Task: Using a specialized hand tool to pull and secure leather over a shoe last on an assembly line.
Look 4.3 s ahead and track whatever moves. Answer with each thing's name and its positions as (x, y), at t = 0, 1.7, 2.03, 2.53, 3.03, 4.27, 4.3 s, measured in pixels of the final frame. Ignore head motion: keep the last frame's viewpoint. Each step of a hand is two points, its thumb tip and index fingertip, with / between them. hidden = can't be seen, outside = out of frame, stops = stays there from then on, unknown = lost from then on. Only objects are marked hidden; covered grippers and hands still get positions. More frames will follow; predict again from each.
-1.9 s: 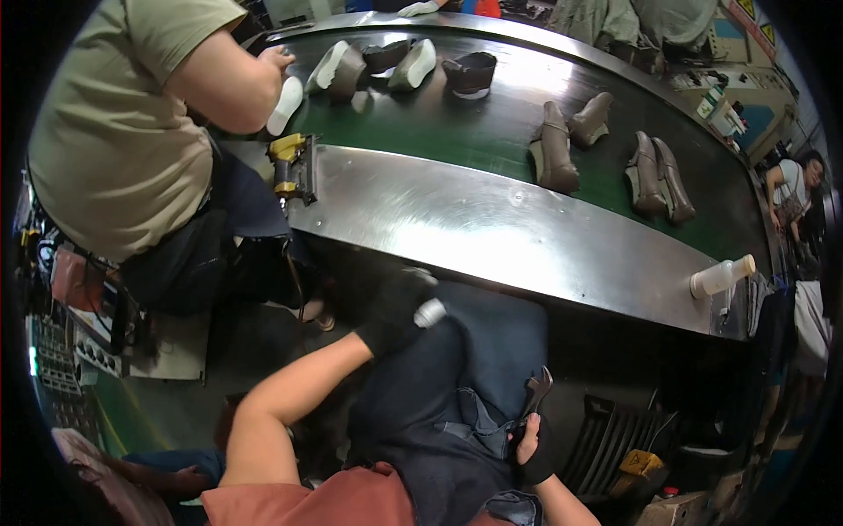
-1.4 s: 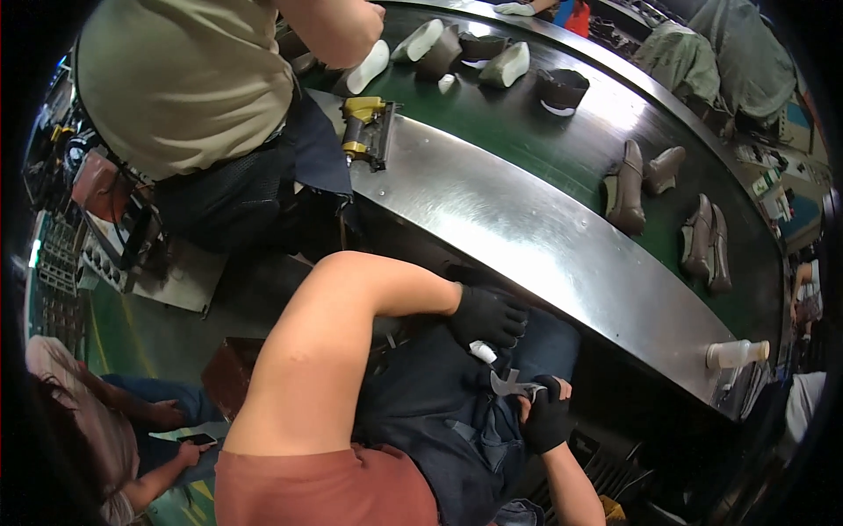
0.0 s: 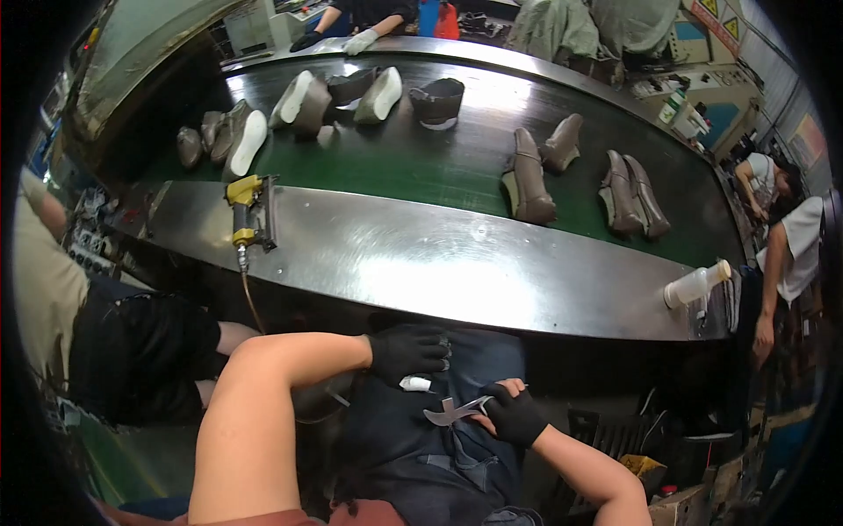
metal lasting pliers: (461, 412) (452, 406) (451, 406) (457, 407) (472, 404) (523, 274) (526, 276)
right hand: (473, 418)/(486, 405) (466, 411)/(480, 400) (465, 411)/(480, 400) (471, 414)/(485, 402) (479, 414)/(492, 401) (516, 304)/(538, 290) (514, 304)/(538, 285)

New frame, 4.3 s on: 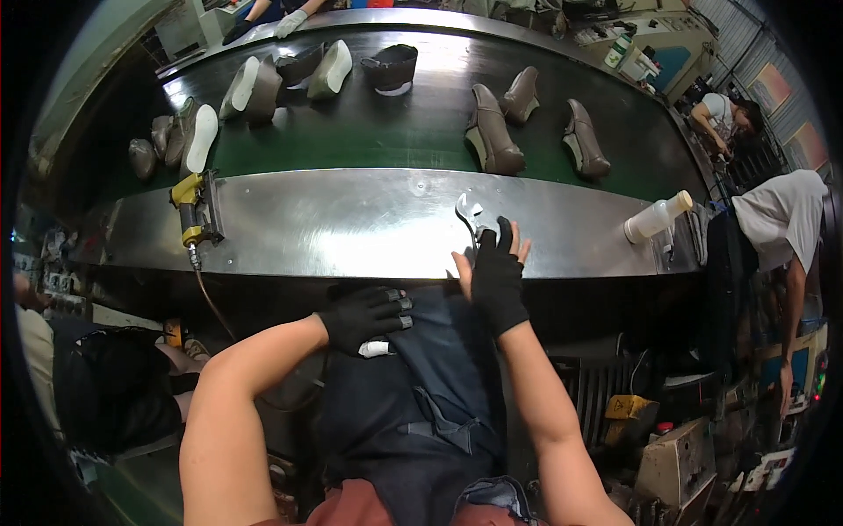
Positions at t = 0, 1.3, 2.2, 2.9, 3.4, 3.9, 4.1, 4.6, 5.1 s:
right hand: (465, 255)/(487, 232) (461, 317)/(431, 328) (504, 365)/(463, 406) (447, 349)/(451, 347) (459, 346)/(457, 341) (452, 346)/(452, 339) (454, 343)/(453, 333) (452, 346)/(452, 341) (449, 348)/(452, 344)

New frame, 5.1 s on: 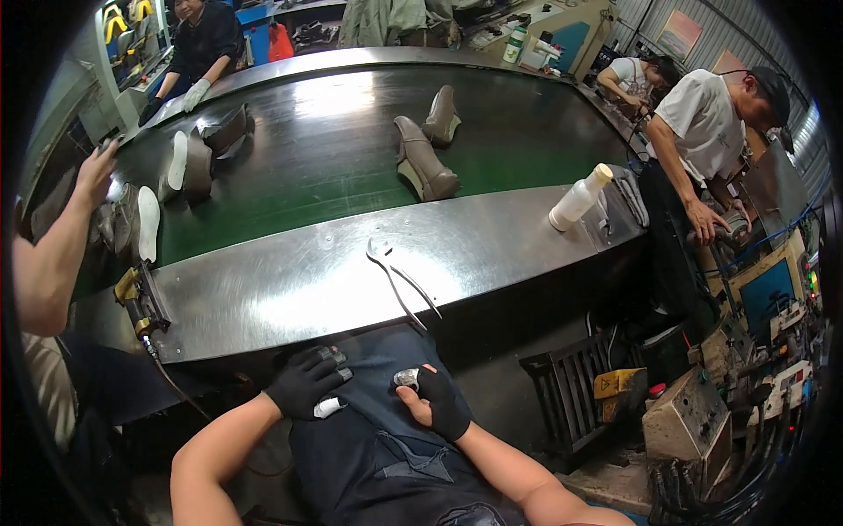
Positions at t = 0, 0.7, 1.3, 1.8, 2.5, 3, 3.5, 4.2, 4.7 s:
left hand: (340, 403)/(345, 375) (355, 398)/(363, 369) (351, 398)/(356, 370) (350, 398)/(356, 371) (301, 373)/(282, 349) (169, 335)/(135, 333) (217, 317)/(199, 296) (274, 289)/(255, 286) (281, 295)/(270, 289)
right hand: (396, 389)/(399, 385) (418, 384)/(422, 380) (413, 381)/(427, 355) (411, 374)/(434, 347) (414, 369)/(430, 338) (412, 369)/(427, 339) (415, 368)/(429, 338) (412, 370)/(425, 343) (432, 260)/(453, 239)

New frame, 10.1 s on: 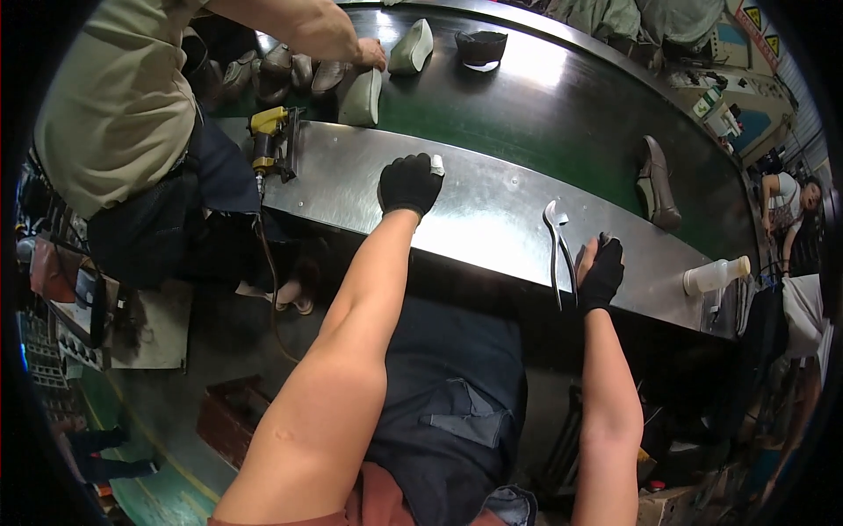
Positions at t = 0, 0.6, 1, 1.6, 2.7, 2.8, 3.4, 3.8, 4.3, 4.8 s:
metal lasting pliers: (557, 238) (557, 238) (557, 238) (557, 238) (557, 238) (557, 238) (557, 238) (554, 246) (531, 328) (509, 364)
brown leather shoe on a last: (329, 74) (329, 74) (329, 74) (329, 74) (385, 102) (455, 304) (456, 399) (470, 381) (470, 353) (502, 357)
left hand: (437, 159)/(424, 171) (437, 163)/(424, 174) (436, 162)/(424, 174) (442, 158)/(428, 166) (339, 183)/(358, 172) (412, 358)/(413, 311) (453, 417)/(471, 380) (479, 323)/(484, 322) (476, 295)/(488, 297) (509, 283)/(523, 311)
right hand: (594, 241)/(604, 240) (594, 243)/(603, 242) (595, 243)/(603, 242) (595, 244)/(604, 243) (547, 281)/(556, 266) (491, 326)/(464, 307) (467, 364)/(443, 349) (536, 272)/(566, 265) (532, 358)/(513, 369) (527, 385)/(496, 380)

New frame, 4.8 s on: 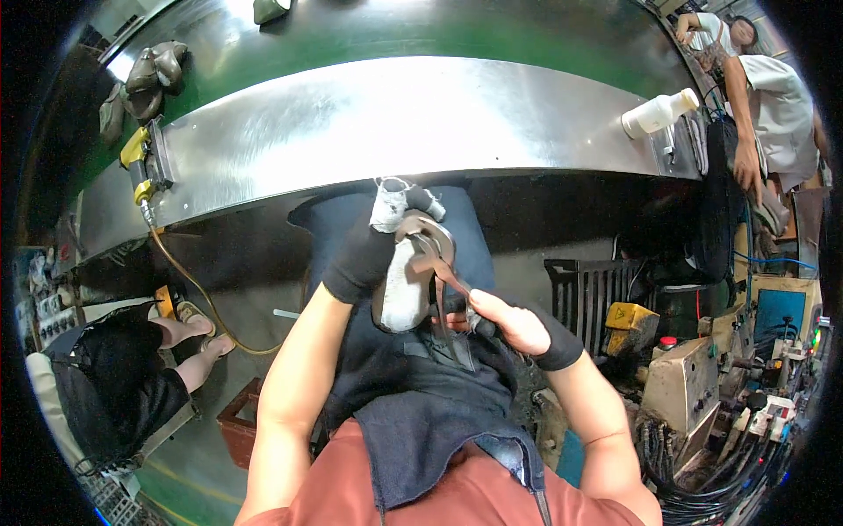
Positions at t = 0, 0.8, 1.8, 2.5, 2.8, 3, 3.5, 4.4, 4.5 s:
metal lasting pliers: (443, 274) hidden (441, 259) (424, 292) (447, 305) (431, 283) (436, 340) (427, 343) (429, 408)
brown leather shoe on a last: (411, 276) (393, 363) (412, 290) (410, 277) (424, 280) (410, 287) (421, 283) (418, 285) (416, 287)
left hand: (396, 185)/(433, 209) (386, 361)/(380, 334) (417, 326)/(381, 282) (417, 317)/(375, 276) (404, 278)/(389, 251) (406, 273)/(370, 236) (403, 350)/(400, 326) (435, 353)/(395, 310) (444, 360)/(394, 314)
right hand: (473, 289)/(441, 294) (431, 437)/(429, 408) (455, 269)/(465, 282) (437, 307)/(458, 304) (459, 306)/(469, 321) (455, 303)/(481, 287) (459, 350)/(480, 353) (447, 370)/(463, 351) (445, 390)/(458, 367)

